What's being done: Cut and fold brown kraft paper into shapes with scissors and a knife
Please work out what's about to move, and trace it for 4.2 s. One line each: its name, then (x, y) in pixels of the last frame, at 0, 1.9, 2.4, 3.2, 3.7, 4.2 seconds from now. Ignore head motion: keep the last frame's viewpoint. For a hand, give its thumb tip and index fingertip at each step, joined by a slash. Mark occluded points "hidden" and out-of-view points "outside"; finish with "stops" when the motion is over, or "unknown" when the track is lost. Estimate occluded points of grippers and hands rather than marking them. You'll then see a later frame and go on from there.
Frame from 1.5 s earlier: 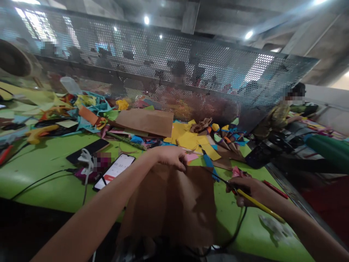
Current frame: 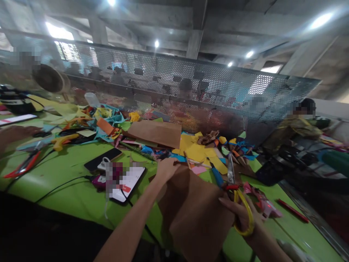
brown kraft paper sheet: (195, 210) (187, 217) (187, 220) (187, 220) (187, 219) (183, 220)
yellow-handled scissors: (237, 195) hidden hidden (220, 198) (222, 198) (228, 202)
left hand: (180, 164)/(180, 163) (188, 170)/(185, 175) (189, 170)/(183, 176) (188, 171)/(185, 177) (191, 171)/(187, 177) (191, 172)/(188, 178)

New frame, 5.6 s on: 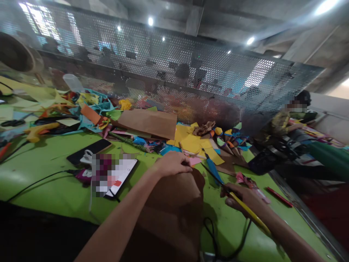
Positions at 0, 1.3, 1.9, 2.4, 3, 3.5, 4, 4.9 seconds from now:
brown kraft paper sheet: (172, 215) (174, 207) (175, 210) (174, 210) (173, 211) (171, 212) (172, 212) (173, 172)
yellow-handled scissors: (234, 198) (227, 192) (227, 197) (226, 197) (230, 200) (235, 203) (237, 204) (209, 184)
left hand: (191, 170)/(190, 172) (193, 165)/(185, 170) (197, 171)/(193, 174) (198, 172)/(194, 175) (190, 171)/(186, 174) (190, 172)/(187, 175) (193, 173)/(188, 176) (165, 137)/(162, 140)
right hand: (221, 199)/(223, 197) (220, 195)/(211, 182) (221, 200)/(216, 199) (220, 201)/(216, 201) (222, 204)/(218, 200) (227, 211)/(223, 203) (227, 213)/(226, 206) (206, 171)/(200, 172)

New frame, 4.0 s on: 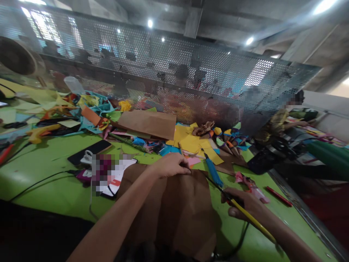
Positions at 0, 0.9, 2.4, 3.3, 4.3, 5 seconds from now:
brown kraft paper sheet: (170, 211) (172, 171) (192, 170) (192, 161) (194, 172) (194, 169)
yellow-handled scissors: (234, 203) (207, 183) (214, 188) stops
left hand: (191, 173)/(187, 176) (163, 137)/(161, 140) (182, 158)/(181, 145) (185, 151)/(183, 153) (184, 160)/(181, 158) (187, 163)/(185, 154)
right hand: (225, 211)/(224, 205) (204, 170)/(199, 172) (207, 162)/(208, 159) (206, 161)/(203, 158) (210, 166)/(208, 165) (206, 164)/(205, 162)

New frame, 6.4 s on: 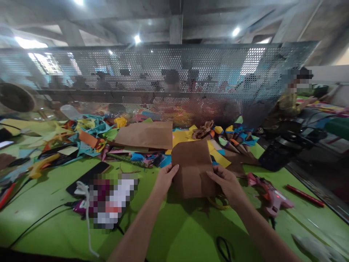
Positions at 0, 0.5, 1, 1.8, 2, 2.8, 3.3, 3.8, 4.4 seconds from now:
brown kraft paper sheet: (193, 170) (196, 179) (199, 177) (200, 177) (201, 177) (196, 180) (198, 182) (199, 186) (198, 169)
left hand: (181, 165)/(182, 165) (183, 168)/(185, 168) (179, 164)/(182, 165) (181, 166)/(184, 168) (185, 169)/(185, 173) (181, 170)/(180, 166) (182, 173)/(179, 168) (191, 181)/(193, 175) (189, 161)/(191, 168)
right hand: (207, 172)/(207, 171) (209, 170)/(209, 172) (212, 168)/(213, 170) (214, 166)/(215, 170) (214, 166)/(215, 170) (212, 175)/(210, 169) (215, 171)/(210, 169) (206, 178)/(205, 173) (206, 167)/(206, 160)

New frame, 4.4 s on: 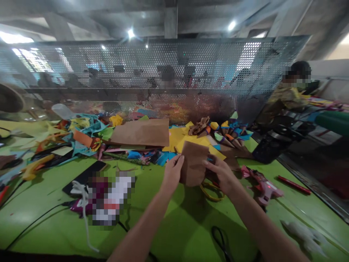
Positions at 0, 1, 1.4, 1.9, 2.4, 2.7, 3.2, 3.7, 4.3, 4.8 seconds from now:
brown kraft paper sheet: (194, 164) (194, 171) (189, 180) (189, 167) (187, 156) (196, 170) (194, 169) stops
left hand: (185, 157)/(187, 163) (187, 162)/(186, 162) (186, 161)/(186, 161) (168, 154)/(178, 155) (178, 158)/(178, 157) (185, 164)/(185, 163) (182, 161)/(183, 160) (184, 162)/(184, 162) (185, 163)/(185, 161) (182, 159)/(183, 160)
right hand: (202, 162)/(202, 156) (201, 164)/(201, 168) (205, 162)/(200, 162) (209, 162)/(208, 154) (207, 162)/(206, 157) (206, 160)/(207, 163) (207, 160)/(207, 166) (205, 161)/(203, 164) (202, 163)/(202, 165) (205, 161)/(204, 163)

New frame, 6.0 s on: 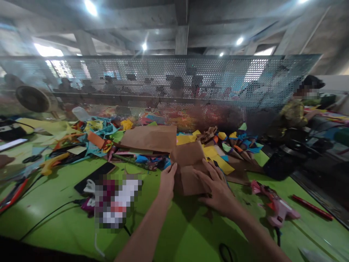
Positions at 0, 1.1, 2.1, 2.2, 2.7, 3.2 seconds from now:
brown kraft paper sheet: (190, 168) (198, 166) (192, 214) (193, 221) (186, 228) (181, 211)
left hand: (179, 164)/(179, 164) (180, 162)/(188, 164) (189, 236)/(193, 216) (186, 252)/(191, 226) (177, 260)/(183, 232) outside/(174, 239)
right hand: (202, 195)/(195, 172) (215, 171)/(209, 169) (198, 181)/(196, 186) (196, 184)/(193, 182) (225, 236)/(201, 226) (212, 228)/(211, 235)

